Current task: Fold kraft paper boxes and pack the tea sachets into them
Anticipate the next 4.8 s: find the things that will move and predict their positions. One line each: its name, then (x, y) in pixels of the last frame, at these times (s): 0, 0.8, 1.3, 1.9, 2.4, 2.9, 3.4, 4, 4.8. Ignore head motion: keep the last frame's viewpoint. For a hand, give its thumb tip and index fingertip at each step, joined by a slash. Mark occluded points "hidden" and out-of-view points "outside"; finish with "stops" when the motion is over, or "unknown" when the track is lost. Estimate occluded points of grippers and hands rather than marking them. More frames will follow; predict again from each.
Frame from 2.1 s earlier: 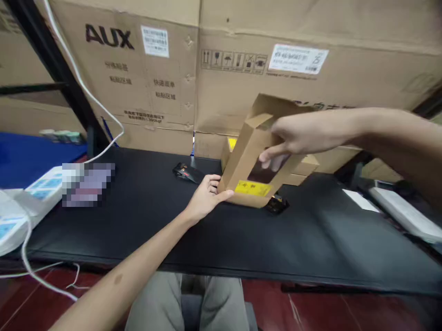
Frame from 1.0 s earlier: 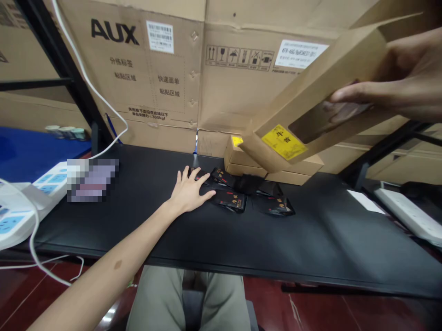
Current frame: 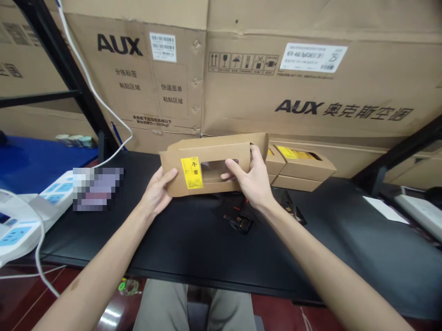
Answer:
kraft window box with yellow label: (215, 165) (167, 158) (165, 167) (167, 168) (168, 171) (168, 167) (164, 165) stops
kraft window box with yellow label: (274, 158) (274, 158) (274, 158) (274, 158) (274, 158) (256, 156) (249, 155) (216, 169) (219, 178)
black tea sachet: (191, 178) (191, 178) (205, 188) (242, 167) (265, 196) (265, 196) hidden hidden hidden
bunch of yellow tea sachets: hidden (260, 150) (260, 150) (260, 150) (260, 150) (258, 150) (252, 150) (218, 171) (221, 180)
left hand: (178, 169)/(181, 162) (147, 165)/(140, 156) (149, 173)/(144, 166) (152, 176)/(148, 186) (181, 176)/(183, 170) (177, 173)/(180, 167) (201, 167)/(205, 163) (198, 172)/(200, 161) (204, 176)/(201, 163)
right hand: (225, 158)/(235, 145) (218, 156)/(227, 138) (206, 200)/(209, 187) (239, 176)/(243, 164) (260, 198)/(261, 188) (256, 172)/(259, 152) (246, 176)/(250, 156) (258, 178)/(255, 164) (251, 179)/(249, 171)

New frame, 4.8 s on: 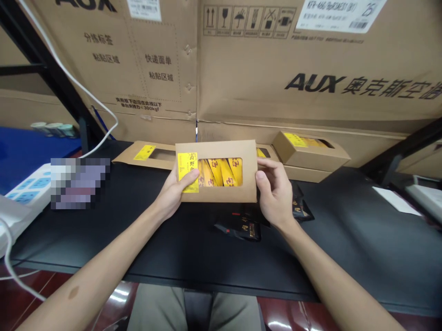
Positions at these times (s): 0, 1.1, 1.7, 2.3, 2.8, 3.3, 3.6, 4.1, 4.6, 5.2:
kraft window box with yellow label: (217, 172) (215, 175) (216, 177) (217, 177) (217, 177) (216, 176) (214, 172) (207, 163) (219, 170) (229, 165)
bunch of yellow tea sachets: (220, 172) (219, 172) (220, 174) (220, 174) (220, 174) (220, 173) (217, 169) (211, 162) (223, 174) (233, 173)
left hand: (200, 168)/(197, 153) (199, 168)/(202, 158) (200, 169)/(203, 158) (200, 169)/(203, 158) (200, 169)/(203, 157) (200, 169)/(202, 157) (198, 166)/(199, 155) (193, 161)/(188, 152) (201, 171)/(191, 152) (205, 175)/(194, 157)
right hand: (257, 171)/(254, 161) (253, 173)/(252, 164) (254, 174)/(256, 165) (254, 174)/(256, 165) (254, 174)/(256, 164) (255, 174)/(257, 164) (265, 168)/(266, 154) (254, 169)/(250, 165) (243, 177)/(245, 169) (254, 175)/(258, 173)

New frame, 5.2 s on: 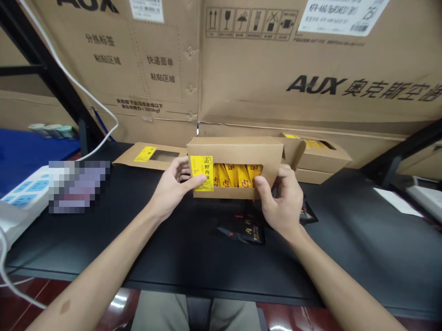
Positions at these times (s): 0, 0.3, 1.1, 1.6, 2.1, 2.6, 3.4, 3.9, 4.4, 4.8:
kraft window box with yellow label: (233, 168) (232, 172) (235, 169) (238, 168) (236, 171) (238, 173) (244, 168) (267, 156) (319, 86) (255, 107)
bunch of yellow tea sachets: (236, 176) (236, 180) (238, 177) (239, 178) (236, 180) (231, 180) (230, 169) (217, 181) (226, 184) (226, 184)
left hand: (208, 177)/(196, 160) (208, 190)/(196, 163) (190, 162)/(189, 156) (190, 173)/(200, 154) (187, 171)/(199, 156) (158, 146)/(193, 152) (189, 164)/(195, 156) (210, 181)/(205, 171) (205, 183)/(202, 170) (194, 166)/(203, 160)
right hand: (257, 177)/(262, 176) (257, 178)/(262, 176) (259, 176)/(265, 174) (261, 179)/(267, 176) (253, 183)/(263, 176) (258, 180)/(263, 177) (266, 158)/(266, 160) (273, 134)/(285, 139) (327, 53)/(391, 55) (287, 83)/(290, 92)

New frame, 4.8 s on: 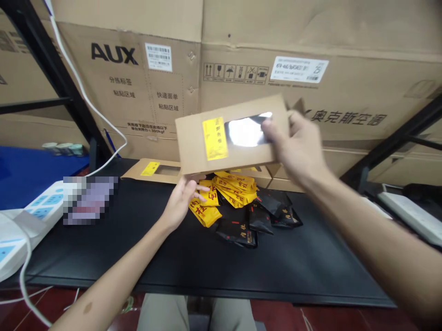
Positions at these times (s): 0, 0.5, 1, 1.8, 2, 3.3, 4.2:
kraft window box with yellow label: (242, 134) (205, 154) (159, 153) (166, 169) (167, 171) (162, 166) (164, 162)
kraft window box with yellow label: (257, 175) (257, 175) (257, 175) (257, 175) (257, 175) (250, 163) (225, 167)
bunch of yellow tea sachets: (222, 194) (222, 194) (222, 194) (221, 191) (221, 196) (230, 213) (230, 213)
bunch of yellow tea sachets: hidden hidden hidden hidden (250, 166) (249, 157) (219, 178)
left hand: (197, 178)/(203, 173) (177, 169)/(174, 166) (142, 167)/(131, 159) (179, 181)/(182, 173) (181, 185)/(182, 180) (185, 181)/(176, 165) (198, 177)/(194, 165)
right hand: (261, 121)/(265, 125) (223, 161)/(230, 144) (229, 155)/(230, 146) (223, 170)/(223, 166) (231, 184)/(229, 179) (251, 172)/(251, 163) (248, 190)/(251, 174)

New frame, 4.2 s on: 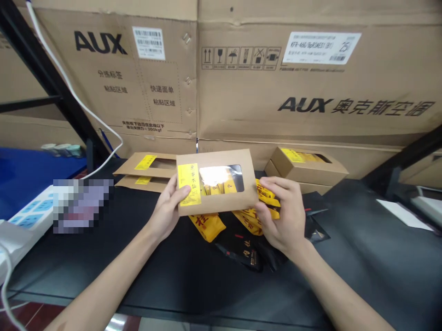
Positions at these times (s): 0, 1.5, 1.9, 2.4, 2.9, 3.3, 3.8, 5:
kraft window box with yellow label: (217, 182) (213, 193) (214, 193) (214, 194) (216, 193) (215, 193) (219, 194) (225, 192)
left hand: (192, 184)/(191, 168) (183, 179)/(191, 171) (178, 176)/(193, 172) stops
right hand: (252, 200)/(256, 181) (257, 196)/(254, 187) (257, 196)/(254, 187) (257, 196)/(254, 187) (256, 196)/(254, 187) (256, 196)/(253, 187) (255, 196)/(253, 187) (264, 194)/(253, 184)

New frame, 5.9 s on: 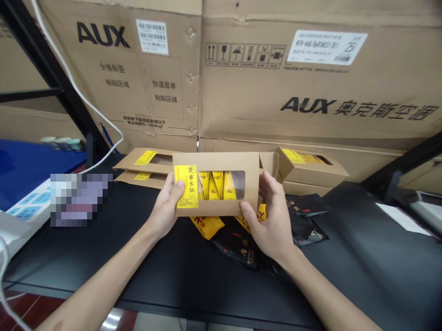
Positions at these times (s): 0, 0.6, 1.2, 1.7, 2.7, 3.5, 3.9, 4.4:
kraft window box with yellow label: (216, 184) (233, 186) (231, 191) (233, 189) (260, 143) (276, 111) (290, 71) (232, 152)
bunch of yellow tea sachets: (217, 186) (229, 191) (230, 202) (233, 197) (255, 149) (241, 180) (241, 180) hidden
left hand: (184, 177)/(187, 171) (200, 191)/(195, 171) (203, 209)/(196, 179) (196, 193)/(193, 178) (211, 143)/(211, 123) unknown
right hand: (242, 202)/(260, 171) (254, 195)/(249, 191) (258, 200)/(257, 194) (262, 198)/(262, 197) (290, 142)/(292, 149) (291, 78)/(321, 89) (324, 43)/(338, 71) (256, 160)/(264, 147)

